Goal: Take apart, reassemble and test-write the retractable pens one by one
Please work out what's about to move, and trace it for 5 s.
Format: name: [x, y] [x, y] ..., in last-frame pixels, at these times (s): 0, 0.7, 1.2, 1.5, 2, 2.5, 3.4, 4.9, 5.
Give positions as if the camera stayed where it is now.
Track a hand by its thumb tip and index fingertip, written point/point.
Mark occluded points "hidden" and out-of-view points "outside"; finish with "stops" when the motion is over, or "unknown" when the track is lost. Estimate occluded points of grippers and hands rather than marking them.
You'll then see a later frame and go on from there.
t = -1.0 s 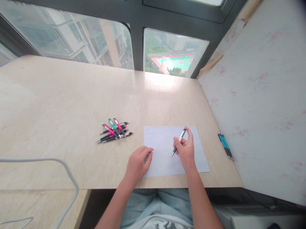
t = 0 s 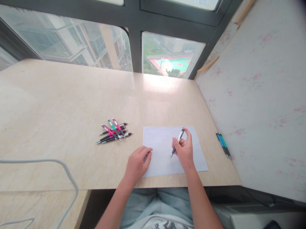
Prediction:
white retractable pen: [178, 142] [180, 142] [165, 140] [164, 140] [163, 141] [163, 141] [165, 140] [178, 158] [175, 160]
right hand: [174, 138]/[184, 129] [177, 135]/[168, 138] [158, 135]/[158, 142] [158, 136]/[159, 142] [158, 136]/[158, 142] [158, 135]/[160, 143] [160, 135]/[162, 142] [171, 154]/[173, 137] [168, 156]/[170, 138]

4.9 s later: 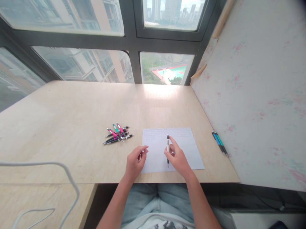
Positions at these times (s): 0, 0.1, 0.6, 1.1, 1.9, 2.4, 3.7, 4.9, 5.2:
white retractable pen: [168, 151] [165, 152] [172, 147] [175, 147] [214, 139] [215, 139] [215, 143] stops
left hand: [145, 152]/[148, 149] [148, 154]/[151, 150] [152, 155]/[155, 154] [152, 155]/[155, 154] [152, 155]/[154, 154] [152, 155]/[154, 154] [130, 146]/[132, 143] [123, 139]/[116, 138] [124, 144]/[117, 138]
right hand: [166, 151]/[169, 137] [164, 153]/[166, 138] [175, 150]/[171, 146] [180, 151]/[178, 150] [217, 145]/[217, 144] [220, 146]/[220, 144] [166, 153]/[164, 153] stops

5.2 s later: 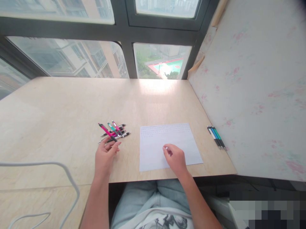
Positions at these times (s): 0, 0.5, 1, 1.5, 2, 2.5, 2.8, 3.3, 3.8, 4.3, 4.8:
pink retractable pen body: [106, 130] [137, 150] [139, 151] [139, 152] [139, 149] stops
small silver pen tip cone: [118, 142] [156, 153] [159, 152] hidden hidden hidden hidden hidden hidden hidden hidden
black pen grip sleeve: [114, 139] [150, 151] [154, 152] [154, 152] [152, 150] stops
left hand: [120, 143]/[113, 137] [154, 155]/[153, 151] [149, 152]/[151, 151] [150, 152]/[152, 151] [147, 151]/[149, 147] stops
right hand: [166, 148]/[163, 149] [159, 149]/[158, 157] [161, 147]/[160, 158] [160, 151]/[158, 157] [158, 152]/[157, 151] [159, 151]/[158, 156] [158, 153]/[157, 152] [159, 151]/[158, 153] [160, 150]/[159, 156] [159, 153]/[157, 151] [159, 153]/[157, 153]

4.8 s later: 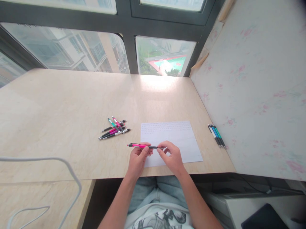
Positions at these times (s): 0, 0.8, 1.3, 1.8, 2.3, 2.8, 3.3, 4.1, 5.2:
small silver pen tip cone: hidden [161, 136] [156, 134] [154, 137] stops
black pen grip sleeve: [153, 147] [149, 145] [149, 147] [148, 148] [152, 148] [163, 137] [157, 138] stops
black lower pen barrel tube: hidden hidden hidden hidden hidden [148, 145] [151, 146] [152, 150] [156, 148]
left hand: [148, 148]/[150, 145] [144, 146]/[145, 144] [145, 148]/[147, 147] [144, 148]/[146, 146] [146, 148]/[146, 147] [142, 146]/[142, 144] [145, 147]/[145, 145] [144, 149]/[147, 148] [146, 149]/[148, 147]
right hand: [160, 150]/[158, 149] [163, 139]/[160, 138] [159, 137]/[156, 137] [160, 138]/[157, 136] [157, 148]/[155, 148] [166, 139]/[164, 137] [162, 140]/[159, 142] [157, 148]/[155, 157] [157, 150]/[157, 146]

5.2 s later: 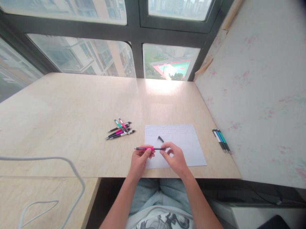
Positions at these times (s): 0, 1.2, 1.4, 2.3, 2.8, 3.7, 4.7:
pink retractable pen body: [144, 148] [142, 148] [141, 147] [138, 146] [140, 146] [144, 147] [143, 147]
black lower pen barrel tube: [160, 149] [162, 148] [166, 146] [164, 146] [172, 140] [163, 139] [163, 139]
left hand: [151, 149]/[152, 148] [148, 149]/[150, 147] [147, 148]/[149, 146] [141, 148]/[142, 145] [145, 148]/[146, 145] [151, 149]/[152, 146] [149, 148]/[150, 146]
right hand: [161, 151]/[161, 148] [166, 149]/[164, 148] [169, 148]/[167, 147] [169, 147]/[166, 145] [175, 143]/[173, 143] [164, 147]/[163, 154] [168, 150]/[166, 151]

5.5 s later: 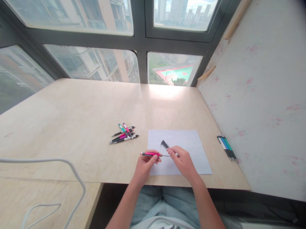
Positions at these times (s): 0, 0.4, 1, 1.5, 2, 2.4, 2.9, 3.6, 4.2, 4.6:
pink retractable pen body: [150, 154] [148, 153] [148, 152] [147, 152] [151, 154] [151, 154] [150, 154] [152, 153] [172, 144] [176, 146]
thin pen ink refill: [165, 156] [169, 157] [171, 148] stops
right hand: [170, 151]/[167, 154] [177, 158]/[174, 160] [175, 148]/[173, 149] [160, 154]/[157, 155] [162, 154]/[159, 157] [160, 156]/[158, 158] [176, 148]/[173, 147] [161, 160]/[155, 153] [177, 152]/[175, 151] [179, 152]/[178, 152]

